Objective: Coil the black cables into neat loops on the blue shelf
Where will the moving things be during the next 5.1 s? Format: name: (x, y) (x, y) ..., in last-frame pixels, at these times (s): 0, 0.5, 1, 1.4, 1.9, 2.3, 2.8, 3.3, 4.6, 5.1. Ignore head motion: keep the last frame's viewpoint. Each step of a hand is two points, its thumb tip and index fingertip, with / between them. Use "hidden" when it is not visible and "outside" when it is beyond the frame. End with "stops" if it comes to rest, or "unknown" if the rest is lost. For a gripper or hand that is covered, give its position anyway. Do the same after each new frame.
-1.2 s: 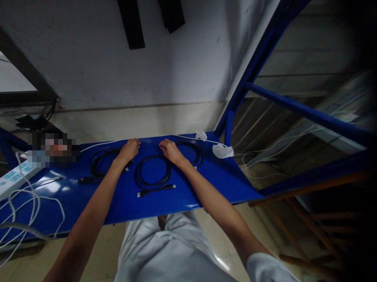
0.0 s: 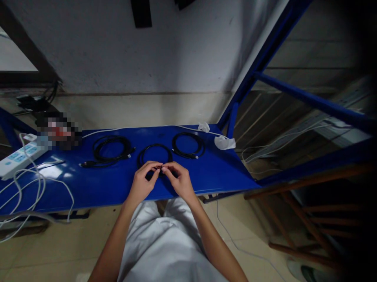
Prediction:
right hand: (164, 168)/(162, 168) (163, 169)/(162, 170) (163, 169)/(161, 169) (163, 170)/(161, 170) (159, 174)/(158, 170) (159, 175)/(155, 169) (163, 172)/(158, 172) stops

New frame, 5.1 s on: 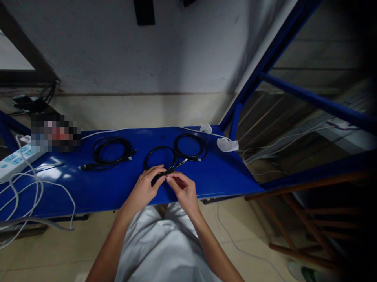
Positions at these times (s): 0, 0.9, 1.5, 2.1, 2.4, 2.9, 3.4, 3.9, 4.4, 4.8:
left hand: (164, 177)/(167, 172) (162, 172)/(164, 169) (164, 173)/(165, 174) (165, 175)/(167, 174) (166, 177)/(168, 174) (167, 179)/(170, 179) (167, 178)/(170, 179) (166, 178)/(168, 177) (165, 178)/(166, 179) (164, 178)/(165, 178)

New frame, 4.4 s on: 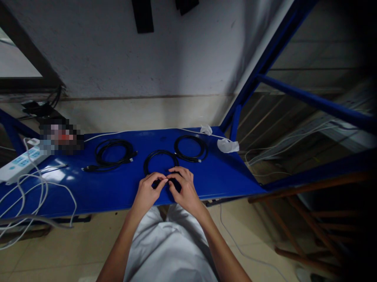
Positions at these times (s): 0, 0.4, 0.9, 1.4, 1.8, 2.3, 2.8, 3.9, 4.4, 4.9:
left hand: (166, 179)/(166, 180) (165, 179)/(165, 179) (164, 178)/(165, 178) (163, 178)/(165, 178) (163, 179)/(165, 178) (163, 178)/(164, 178) (162, 177)/(164, 177) (164, 184)/(168, 183) (167, 184)/(172, 178) (162, 186)/(171, 182)
right hand: (171, 181)/(167, 178) (168, 181)/(166, 179) (166, 179)/(166, 180) (166, 179)/(165, 178) (166, 180)/(165, 179) (166, 180)/(165, 180) (166, 180)/(165, 181) (169, 181)/(165, 181) (162, 156)/(156, 152) (154, 150)/(154, 154)

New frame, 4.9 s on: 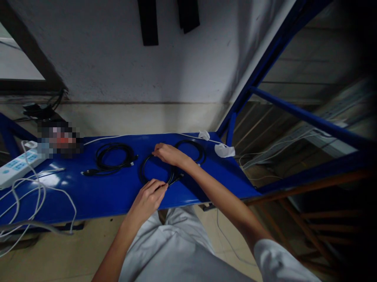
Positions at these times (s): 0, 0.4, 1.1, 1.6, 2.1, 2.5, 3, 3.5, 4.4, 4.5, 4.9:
coiled black cable: (158, 170) (129, 155) (112, 161) stops
small coiled black cable: (190, 153) (190, 153) (190, 153) (190, 153) (164, 161) (165, 160) stops
left hand: (163, 190)/(172, 186) (130, 178)/(138, 171) (132, 161)/(134, 154) (165, 146)/(169, 143) (155, 143)/(158, 143) (162, 145)/(163, 143) (163, 146)/(163, 145) (160, 146)/(160, 144) (147, 151)/(152, 147) (146, 151)/(151, 146) (166, 169)/(165, 164)
right hand: (155, 155)/(155, 158) (129, 138)/(131, 143) (142, 146)/(141, 141) (183, 166)/(185, 162) (156, 160)/(161, 157) (160, 152)/(161, 151) (163, 146)/(164, 148) (167, 141)/(168, 143) (167, 149)/(167, 147) stops

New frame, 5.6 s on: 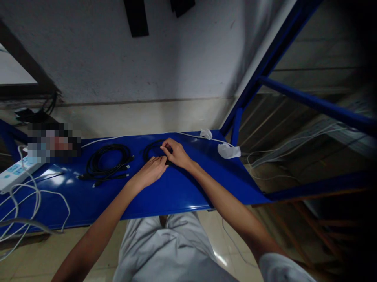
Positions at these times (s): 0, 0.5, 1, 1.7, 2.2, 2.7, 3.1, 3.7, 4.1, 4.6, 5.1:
small coiled black cable: (158, 154) (160, 150) (163, 151) (163, 157) (165, 162) stops
left hand: (168, 166)/(166, 165) (169, 159)/(171, 157) (170, 161)/(174, 156) (167, 171)/(173, 166) (172, 179)/(178, 172) (164, 154)/(163, 144) (156, 152)/(160, 148) stops
right hand: (162, 147)/(162, 148) (166, 144)/(165, 144) (170, 141)/(169, 141) (174, 138)/(174, 138) (170, 142)/(171, 143) (170, 142)/(171, 143) (169, 142)/(168, 144) (167, 143)/(168, 145) (167, 143)/(169, 145) (166, 142)/(168, 142) (164, 146)/(166, 145)

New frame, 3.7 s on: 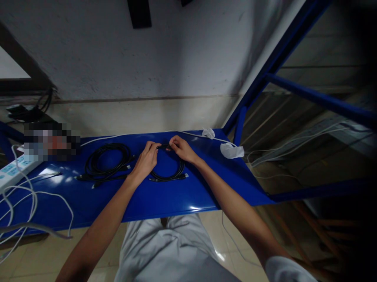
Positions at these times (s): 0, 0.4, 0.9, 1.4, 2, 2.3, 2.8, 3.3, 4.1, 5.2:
left hand: (157, 150)/(162, 145) (157, 150)/(162, 144) (157, 149)/(163, 144) (156, 150)/(162, 145) (156, 150)/(161, 146) (158, 151)/(162, 145) (163, 153)/(167, 151) stops
right hand: (169, 143)/(170, 144) (169, 143)/(171, 144) (168, 141)/(170, 142) (166, 145)/(168, 145) (164, 153)/(165, 146) (164, 152)/(165, 146) (165, 152)/(165, 147) (165, 153)/(164, 148) (168, 154)/(164, 148) (167, 152)/(164, 151)

